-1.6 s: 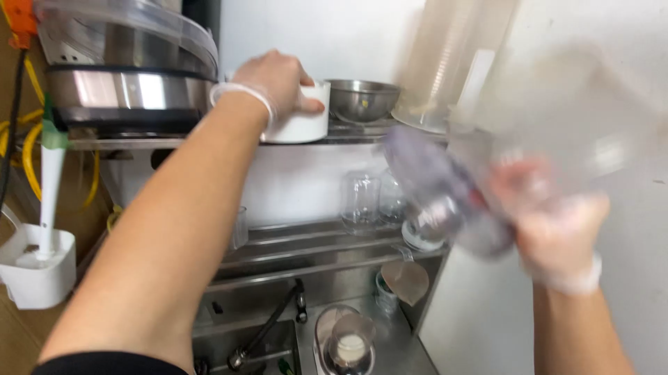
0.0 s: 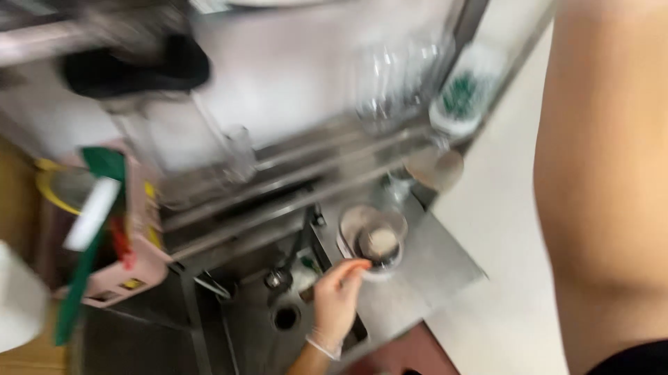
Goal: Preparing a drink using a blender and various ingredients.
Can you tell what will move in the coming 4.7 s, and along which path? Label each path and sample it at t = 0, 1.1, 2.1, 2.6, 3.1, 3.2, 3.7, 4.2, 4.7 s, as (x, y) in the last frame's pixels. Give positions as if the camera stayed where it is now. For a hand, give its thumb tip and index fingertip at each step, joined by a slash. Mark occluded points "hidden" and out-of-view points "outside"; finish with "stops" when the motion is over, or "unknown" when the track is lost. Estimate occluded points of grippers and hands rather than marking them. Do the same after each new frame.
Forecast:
juicer top with clear lid and white pusher: (367, 242) (289, 216) (158, 297) (159, 285) outside outside outside outside outside
clear juice cup with handle: (382, 235) (298, 234) (117, 294) (195, 364) outside outside outside outside outside
left hand: (361, 270)/(365, 264) (263, 238)/(245, 229) (90, 280)/(106, 276) unknown

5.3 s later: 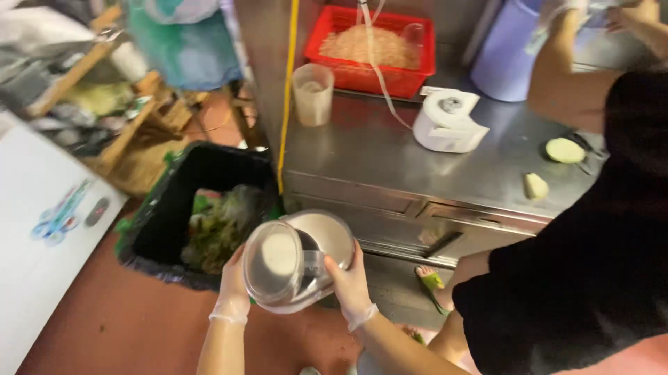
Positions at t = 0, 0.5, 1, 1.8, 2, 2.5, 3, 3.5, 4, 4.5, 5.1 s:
juicer top with clear lid and white pusher: (303, 260) (360, 132) (467, 70) (507, 64) (506, 66) (499, 70) (532, 9) (521, 31) (496, 59) (514, 40) (522, 32)
clear juice cup with handle: (276, 262) (343, 119) (457, 45) (497, 41) (499, 48) (504, 20) (537, 7) (552, 62) (519, 90) hidden hidden
pale round fruit half: (565, 150) (565, 150) (565, 150) (565, 150) (565, 150) (565, 150) (565, 150) (565, 150) (565, 150) (565, 150) (635, 72)
left hand: (251, 244)/(257, 238) (321, 110)/(323, 109) (436, 36)/(443, 40) (488, 29)/(484, 31) (474, 40)/(475, 43) (470, 42)/(467, 46) outside (524, 12)/(523, 2) (470, 62)/(456, 73) (534, 45)/(522, 66) (534, 24)/outside
right hand: (325, 255)/(347, 233) (385, 119)/(397, 113) (500, 46)/(517, 48) (534, 47)/(552, 55) (544, 43)/(555, 47) (545, 19)/(533, 30) (568, 4)/(550, 12) (570, 68)/(570, 71) (523, 92)/(520, 93) (515, 1)/(505, 8) (581, 72)/(605, 55)

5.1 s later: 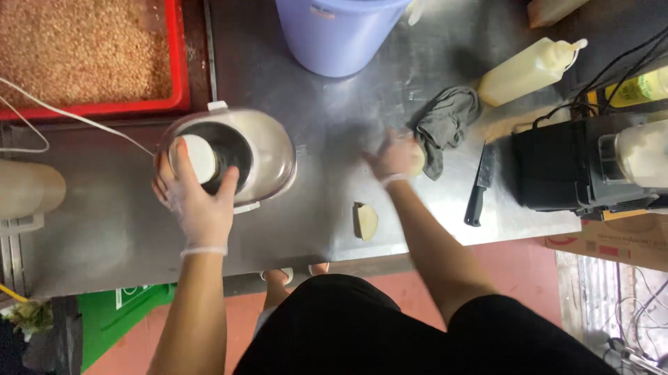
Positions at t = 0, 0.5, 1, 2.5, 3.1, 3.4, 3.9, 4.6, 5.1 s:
juicer top with clear lid and white pusher: (232, 158) (176, 136) stops
pale round fruit half: (413, 158) (332, 217) (257, 252) hidden hidden hidden hidden hidden hidden
gray cleaning cloth: (446, 123) (446, 123) (446, 123) (446, 123) (446, 123) (446, 123) (399, 124) (435, 153) (353, 155)
left hand: (230, 170)/(174, 143) (315, 214)/(321, 202) (227, 262)/(241, 242) outside (75, 195)/(105, 171) (199, 170)/(142, 137) (150, 137)/(130, 113) (166, 130)/(134, 103) (179, 222)/(135, 220)
right hand: (358, 153)/(385, 124) (345, 226)/(352, 178) (357, 212)/(370, 195) unknown

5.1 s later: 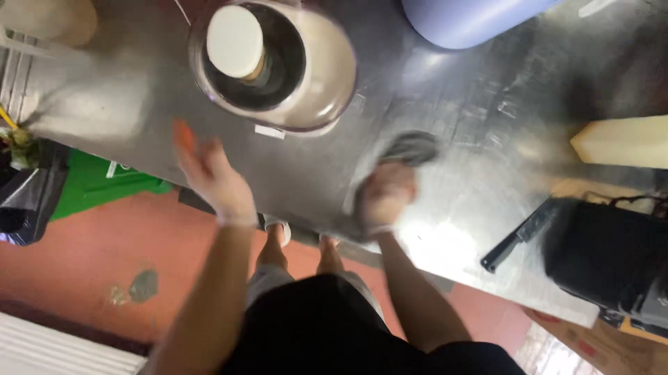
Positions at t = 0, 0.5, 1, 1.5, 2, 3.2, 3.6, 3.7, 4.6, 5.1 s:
gray cleaning cloth: (402, 161) (311, 172) (15, 89) outside outside (368, 201) (503, 58) (452, 10) (314, 38) (498, 172)
large translucent measuring jug: (47, 23) (47, 23) (47, 23) (47, 23) outside (146, 145) (147, 113) (147, 101) (102, 60) (170, 104)
small translucent measuring cup: hidden hidden outside outside outside (141, 145) hidden hidden hidden hidden
left hand: (217, 145)/(182, 126) (143, 218)/(146, 208) (30, 140)/(37, 134) outside outside/(13, 48) (140, 192)/(159, 185) unknown
right hand: (371, 193)/(382, 180) (381, 218)/(387, 202) (145, 152)/(163, 123) (37, 158)/(30, 149) (149, 66)/(162, 35) (375, 218)/(402, 215) (464, 123)/(492, 111) (429, 98)/(443, 79) (339, 153)/(328, 138) (467, 185)/(481, 181)

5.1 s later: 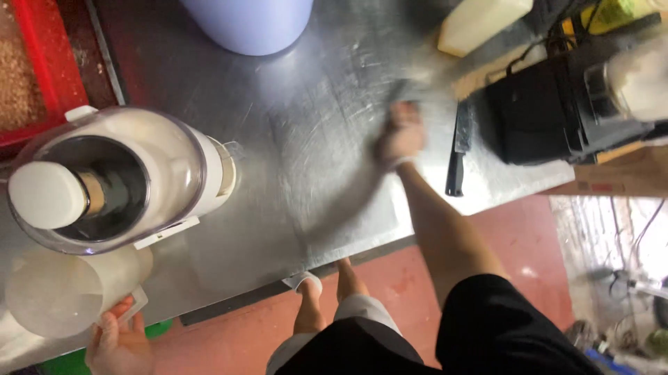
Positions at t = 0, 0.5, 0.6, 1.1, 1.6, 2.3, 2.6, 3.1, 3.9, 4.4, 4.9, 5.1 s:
gray cleaning cloth: (403, 109) (446, 168) (451, 183) (378, 163) (366, 173) (376, 191) (361, 208) (349, 201) (328, 122) (191, 263) (451, 257) (418, 228)
black-handled kitchen knife: (459, 148) (459, 148) (459, 148) (459, 148) (438, 146) (435, 203) (414, 188) (444, 203) (425, 158) stops
large translucent measuring jug: (75, 286) (44, 301) stops
right hand: (389, 123)/(395, 112) (439, 193)/(444, 171) (442, 210)/(453, 189) (364, 193)/(359, 173) (464, 171)/(463, 158) (456, 226)/(455, 213) (418, 216)/(424, 212) (457, 222)/(461, 210) (328, 141)/(323, 113) (209, 293)/(188, 285) (448, 228)/(445, 220) (440, 217)/(439, 201)

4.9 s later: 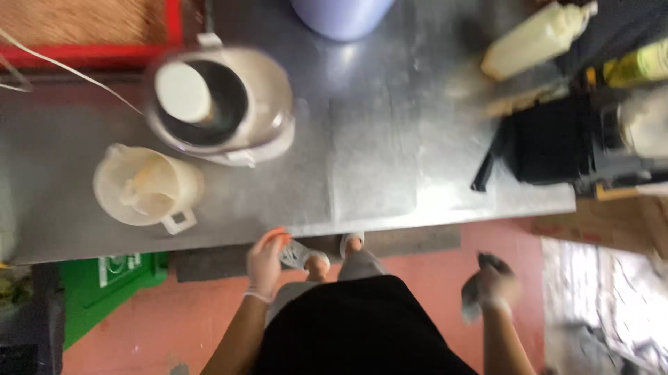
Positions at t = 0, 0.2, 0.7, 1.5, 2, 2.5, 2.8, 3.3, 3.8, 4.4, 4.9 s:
gray cleaning cloth: (480, 286) (460, 247) (397, 139) stops
large translucent measuring jug: (148, 186) (148, 186) (148, 186) (148, 186) (148, 186) (148, 186) (149, 180) (143, 174) (209, 202) (313, 169) (354, 131)
small translucent measuring cup: (146, 187) (146, 187) (146, 187) (174, 195) (153, 167) (117, 172) (108, 170) (20, 187) (35, 193) (14, 186) (6, 188)
left hand: (277, 238)/(283, 230) (299, 217)/(305, 211) (156, 256)/(160, 250) (131, 231)/(134, 223) (105, 171)/(111, 166) (50, 175)/(54, 165) (55, 189)/(56, 180) (23, 203)/(17, 211) (49, 208)/(49, 208) (35, 201)/(33, 197) (14, 208)/(29, 209)
right hand: (484, 262)/(483, 255) (482, 246)/(484, 233) (265, 201)/(253, 199) (167, 181)/(169, 181) (145, 161)/(143, 149) (184, 185)/(191, 190) (171, 195)/(179, 208) (138, 205)/(143, 215) (230, 226)/(229, 234) (333, 197)/(327, 194) (372, 158)/(364, 160)

